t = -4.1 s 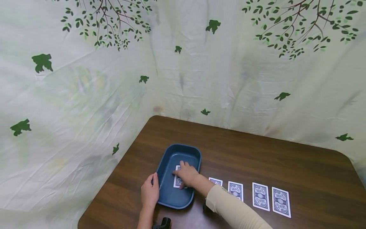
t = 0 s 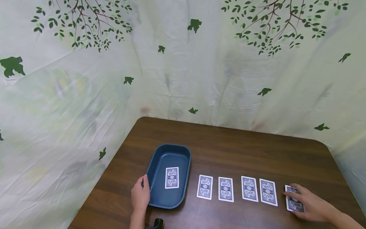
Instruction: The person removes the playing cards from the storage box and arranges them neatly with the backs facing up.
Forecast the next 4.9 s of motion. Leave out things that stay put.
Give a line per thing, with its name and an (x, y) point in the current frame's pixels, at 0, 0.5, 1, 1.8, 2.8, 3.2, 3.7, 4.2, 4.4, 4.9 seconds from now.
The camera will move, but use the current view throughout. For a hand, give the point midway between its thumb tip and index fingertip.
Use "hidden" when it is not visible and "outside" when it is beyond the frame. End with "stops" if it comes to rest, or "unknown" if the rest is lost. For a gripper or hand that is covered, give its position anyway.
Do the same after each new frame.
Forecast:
right hand: (279, 204) (280, 203) (276, 201) (275, 200) (275, 197) (253, 168) (193, 162) (168, 172) (162, 177) (161, 181)

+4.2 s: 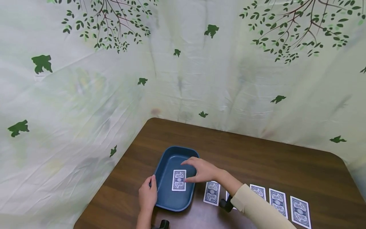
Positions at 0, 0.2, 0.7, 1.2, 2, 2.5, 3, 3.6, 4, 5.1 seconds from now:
blue-backed playing card: (179, 180) (179, 180) (179, 180) (179, 180) (179, 180) (179, 181) (180, 181) (178, 176) (199, 169) (279, 196)
right hand: (177, 173) (172, 177) (169, 181) (170, 182) (170, 183) (170, 184) (170, 185) (168, 179) (189, 173) (266, 199)

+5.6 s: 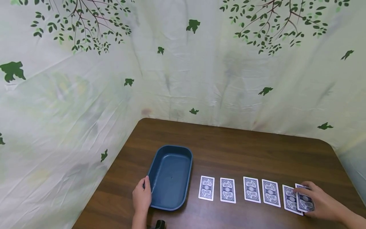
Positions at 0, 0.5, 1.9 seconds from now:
blue-backed playing card: (305, 198) (320, 206) (318, 207)
right hand: (291, 205) (307, 209) (305, 210)

